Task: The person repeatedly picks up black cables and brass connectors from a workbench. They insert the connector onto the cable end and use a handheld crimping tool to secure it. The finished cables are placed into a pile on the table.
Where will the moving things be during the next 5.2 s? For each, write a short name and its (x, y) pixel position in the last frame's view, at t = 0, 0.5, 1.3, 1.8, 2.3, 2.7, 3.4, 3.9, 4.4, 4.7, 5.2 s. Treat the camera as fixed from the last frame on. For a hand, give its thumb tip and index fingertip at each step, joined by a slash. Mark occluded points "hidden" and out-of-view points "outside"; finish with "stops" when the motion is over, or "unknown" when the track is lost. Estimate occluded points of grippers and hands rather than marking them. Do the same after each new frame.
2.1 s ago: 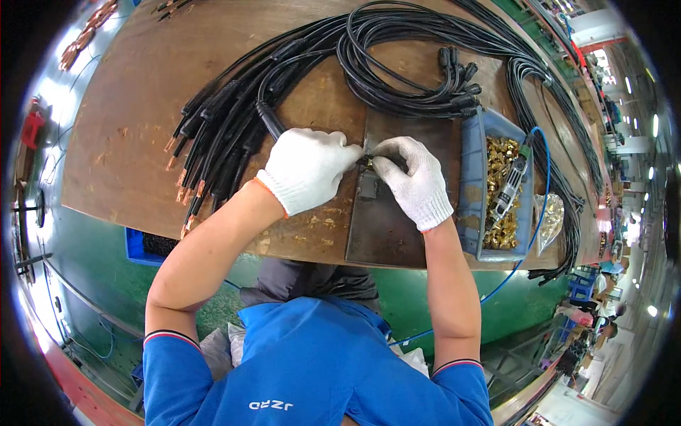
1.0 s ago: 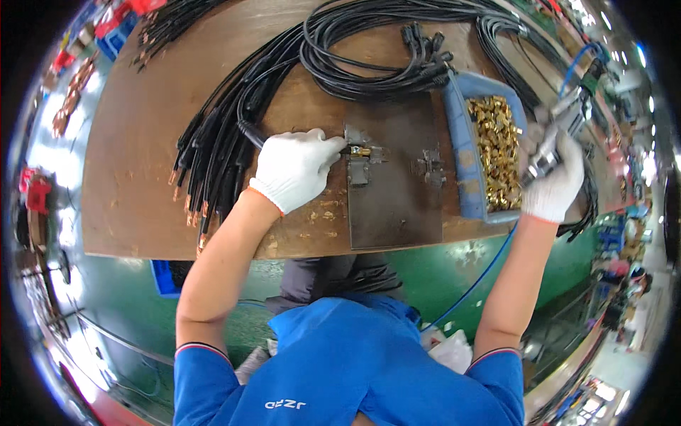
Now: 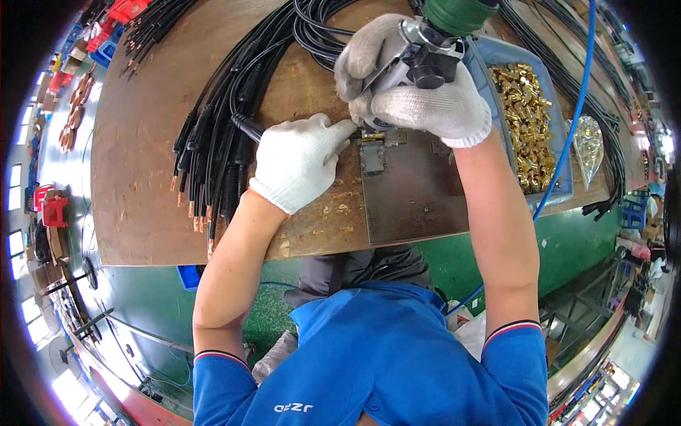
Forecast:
pneumatic screwdriver with blue hose: (426, 53) (418, 67) (561, 94) (538, 93) (538, 121) stops
black cable with rubber sleeve: (248, 127) (248, 127) (244, 124) (251, 122) (268, 124) (309, 135) (327, 149) (354, 171) (368, 174) (373, 179) (373, 166)
brass connector: (371, 135) (370, 138) (380, 136) (396, 139) (412, 145) (436, 120) (410, 162) (399, 178) (396, 178) (394, 181) (392, 167)
left hand: (334, 145)/(347, 130) (331, 147)/(351, 125) (343, 143)/(350, 130) (360, 146)/(365, 130) (380, 160)/(379, 141) (315, 155)/(320, 95) (333, 169)/(330, 123) (340, 184)/(354, 151) (357, 190)/(365, 156) (358, 194)/(368, 160) (360, 180)/(363, 152)
right hand: (376, 114)/(364, 68) (383, 75)/(358, 63) (567, 49)/(559, 54) (519, 85)/(536, 73) (419, 134)/(399, 134) (448, 110)/(429, 108) (418, 179)/(422, 155) (409, 196)/(409, 171) (407, 188)/(407, 174) (406, 196)/(407, 181) (400, 179)/(398, 167)

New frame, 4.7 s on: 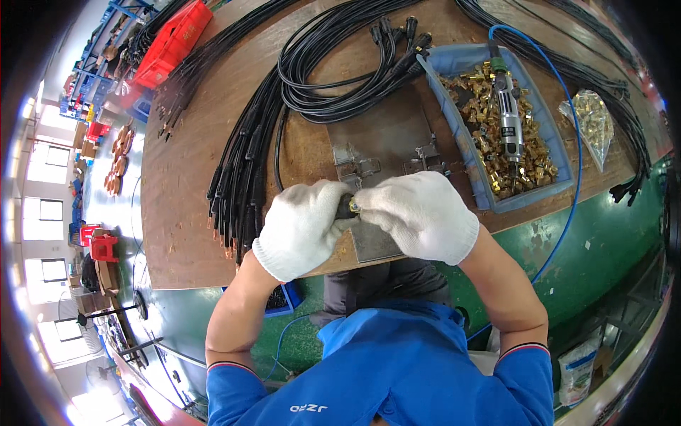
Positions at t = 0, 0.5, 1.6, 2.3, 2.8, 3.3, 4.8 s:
black cable with rubber sleeve: (344, 206) (347, 195) (303, 120) (329, 102) (311, 151) (308, 228) hidden
brass connector: (354, 204) (358, 194) hidden hidden hidden (315, 234) hidden
left hand: (341, 220)/(341, 191) (346, 209)/(342, 185) (246, 80)/(295, 78) (360, 100)/(373, 98) (261, 129)/(301, 136) (266, 194)/(319, 169) (246, 260)/(234, 255)
right hand: (368, 216)/(364, 203) (366, 202)/(364, 193) (361, 96)/(354, 110) (346, 94)/(332, 99) (344, 140)/(353, 117) (298, 251)/(288, 225) (352, 204)/(350, 186)

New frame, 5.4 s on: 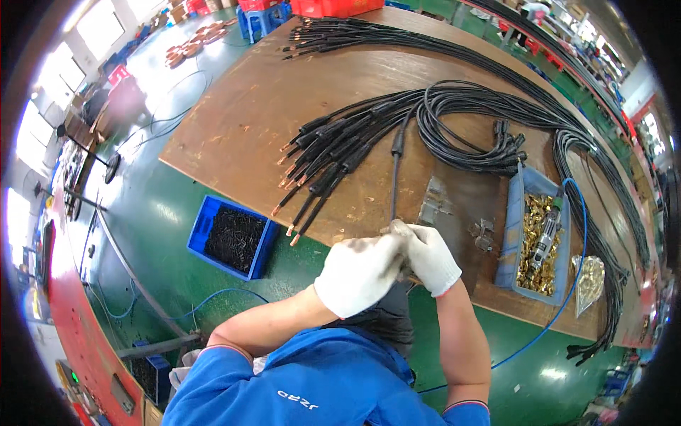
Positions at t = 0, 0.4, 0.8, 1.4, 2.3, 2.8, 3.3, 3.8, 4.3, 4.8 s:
black cable with rubber sleeve: (398, 143) (404, 140) (397, 142) (392, 125) (390, 127) (391, 128) (389, 127) (392, 127) (388, 126) (381, 127)
brass connector: hidden hidden hidden hidden hidden hidden (456, 206) (454, 203) (452, 205) (431, 201)
left hand: (397, 259)/(399, 250) (406, 245)/(434, 226) (414, 233)/(428, 227) (393, 210)/(403, 204) (405, 203)/(428, 196) (401, 198)/(434, 193) (411, 196)/(443, 185) (414, 194)/(444, 183) (411, 198)/(439, 189) (416, 201)/(423, 193)
right hand: (392, 228)/(388, 246) (415, 238)/(409, 241) (431, 242)/(426, 249) (404, 224)/(417, 221) (526, 258)/(522, 242) (538, 231)/(530, 223) (471, 207)/(461, 199) (469, 200)/(455, 193) (464, 203)/(452, 197) (440, 204)/(439, 200)

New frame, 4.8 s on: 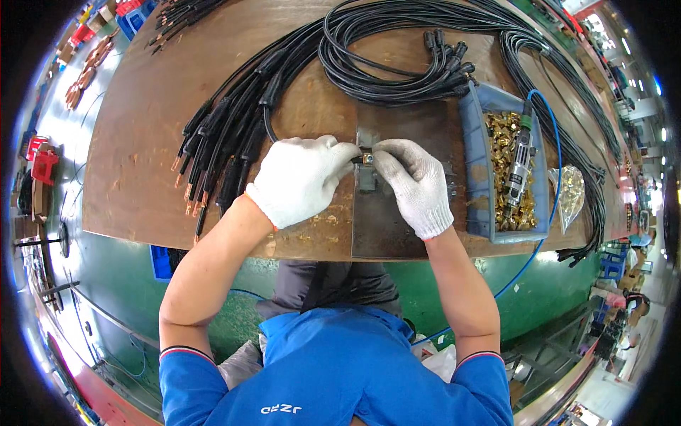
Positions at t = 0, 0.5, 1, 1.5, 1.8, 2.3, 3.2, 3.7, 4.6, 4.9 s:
pneumatic screwdriver with blue hose: (520, 162) (520, 162) (520, 162) (521, 149) (525, 145) (534, 143) (414, 97) (417, 96) (561, 129) (534, 158)
brass connector: (366, 158) (363, 156) (364, 156) (374, 156) (373, 152) (370, 154) (368, 158) (368, 157) (365, 153) (387, 161)
left hand: (345, 167)/(352, 154) (346, 162)/(350, 151) (340, 164)/(349, 151) (338, 163)/(350, 150) (340, 159)/(349, 150) (344, 158)/(348, 151) (342, 160)/(345, 152) (340, 159)/(349, 149) (344, 154)/(353, 140) (359, 163)/(371, 148)
right hand: (378, 160)/(375, 152) (375, 155)/(378, 147) (371, 152)/(375, 147) (505, 151)/(528, 137) (512, 161)/(539, 137) (586, 120)/(564, 105) (361, 138)/(356, 100) (362, 115)/(365, 95) (579, 90)/(569, 88) (530, 135)/(533, 141)

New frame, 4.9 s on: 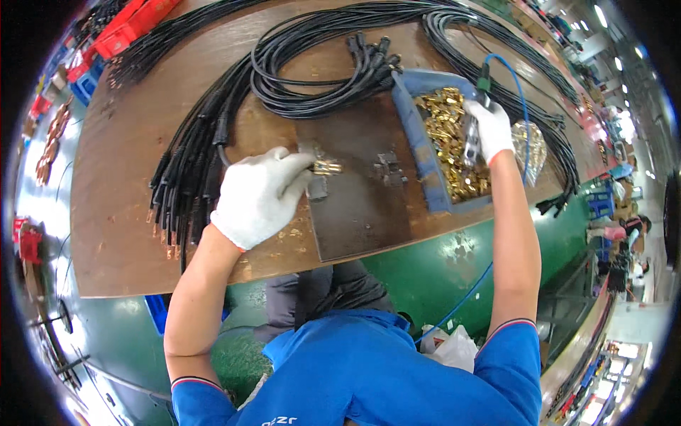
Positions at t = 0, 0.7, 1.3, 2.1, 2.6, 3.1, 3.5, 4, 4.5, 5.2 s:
pneumatic screwdriver with blue hose: (476, 122) (462, 132) stops
black cable with rubber sleeve: (221, 130) (233, 127) (248, 130) (286, 169) (306, 176) (298, 176) (298, 177) (312, 168) (298, 103) (280, 91)
brass connector: (327, 167) (342, 159) (377, 129) (339, 171) (334, 173) (326, 174) (319, 176) (322, 164) hidden hidden
left hand: (302, 177)/(309, 160) (324, 173)/(326, 157) (246, 161)/(252, 114) (292, 191)/(287, 154) (312, 202)/(317, 155) (304, 200)/(303, 160) (306, 200)/(303, 160) (301, 190)/(314, 139) (278, 92)/(284, 93) (304, 94)/(310, 96)
right hand: (466, 103)/(471, 107) (347, 158)/(338, 151) (388, 118)/(371, 122) (343, 187)/(343, 164) (344, 187)/(342, 166) (336, 185)/(335, 169) (331, 182)/(330, 169) (327, 171)/(326, 159) (332, 92)/(318, 101) (305, 79)/(291, 102)

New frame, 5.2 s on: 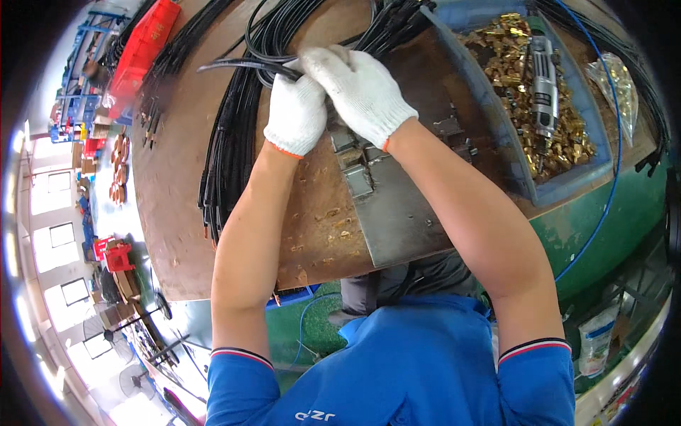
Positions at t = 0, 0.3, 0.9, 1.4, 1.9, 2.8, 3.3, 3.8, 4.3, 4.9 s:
black cable with rubber sleeve: (294, 72) (303, 90) (297, 187) (318, 195) outside hidden hidden hidden hidden hidden
brass connector: hidden hidden (323, 182) (318, 197) hidden hidden hidden hidden hidden hidden
black cable with rubber sleeve: hidden hidden hidden hidden hidden hidden (237, 115) (253, 115) (261, 100) (239, 108)
left hand: (324, 65)/(335, 64) (331, 73)/(348, 71) (228, 149)/(289, 128) (270, 146)/(324, 133) (271, 164)/(316, 140) (242, 234)/(235, 235) (286, 224)/(295, 222) (348, 253)/(347, 240) (349, 176)/(371, 153) (332, 181)/(338, 162)
right hand: (306, 54)/(313, 78) (311, 74)/(308, 83) (308, 214)/(289, 164) (316, 211)/(301, 182) (339, 110)/(337, 98) (348, 113)/(343, 108) (321, 159)/(325, 154) (333, 192)/(342, 206) (375, 178)/(392, 172) (411, 174)/(417, 173)

